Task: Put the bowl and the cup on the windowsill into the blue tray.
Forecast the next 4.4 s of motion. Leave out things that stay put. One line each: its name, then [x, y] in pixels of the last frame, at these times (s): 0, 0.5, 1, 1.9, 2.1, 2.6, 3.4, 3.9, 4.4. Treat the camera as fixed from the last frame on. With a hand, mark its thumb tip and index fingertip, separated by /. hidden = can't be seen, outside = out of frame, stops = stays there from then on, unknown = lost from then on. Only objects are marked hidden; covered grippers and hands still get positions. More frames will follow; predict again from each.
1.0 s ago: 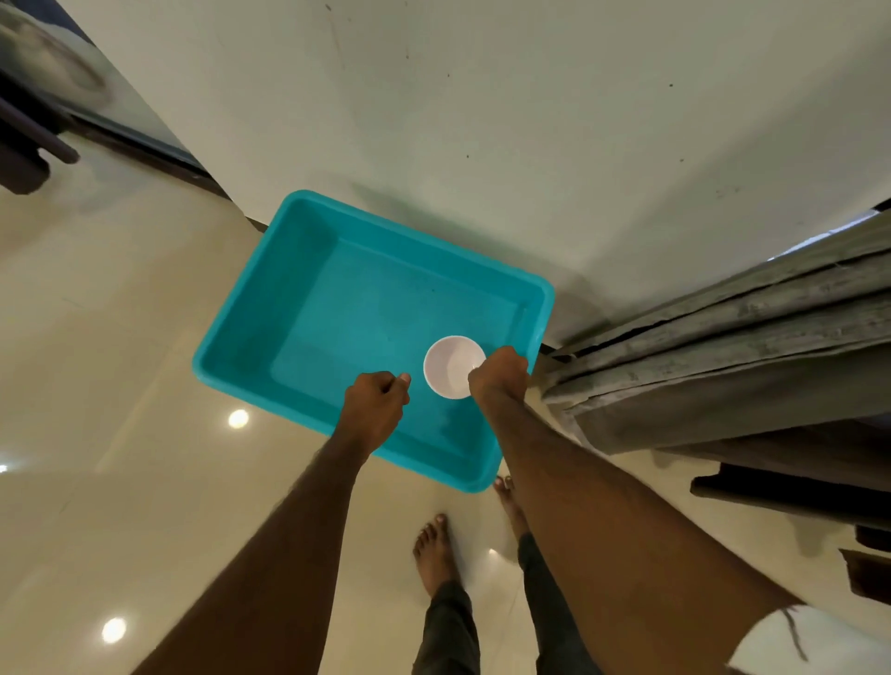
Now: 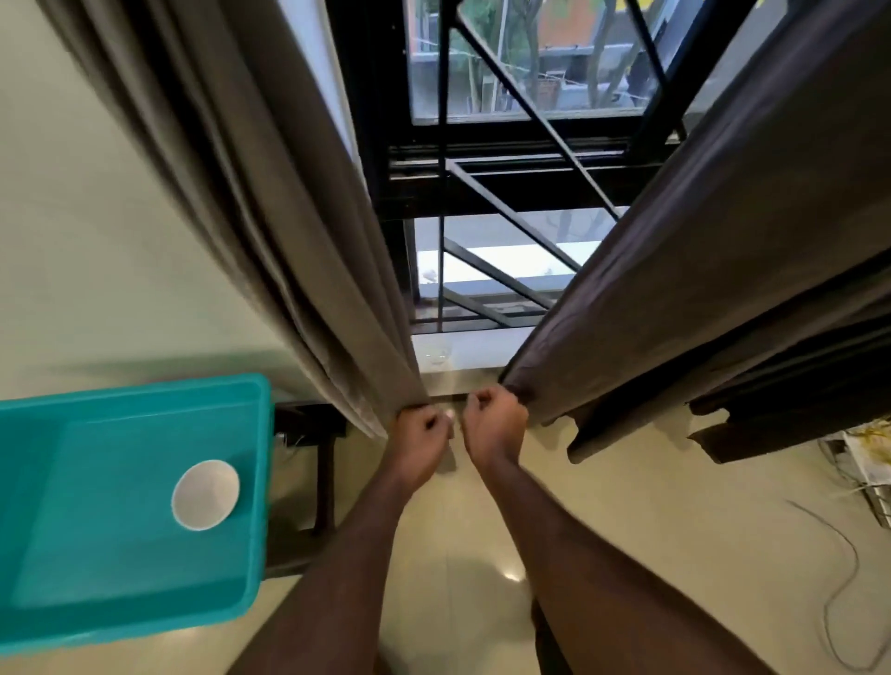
clear cut-glass cup: [437, 353] [437, 353] [437, 353] [436, 349] [434, 349] [455, 369] [339, 527] outside outside
clear cut-glass cup: hidden [561, 337] [561, 337] [521, 353] [518, 349] [519, 355] [436, 495] [76, 632] [46, 542]
left hand: [449, 413]/[450, 443] [501, 344]/[510, 363] [516, 347]/[527, 363] [440, 348]/[443, 361] [437, 349]/[434, 361] [449, 376]/[445, 383] [315, 559]/[327, 571] outside outside

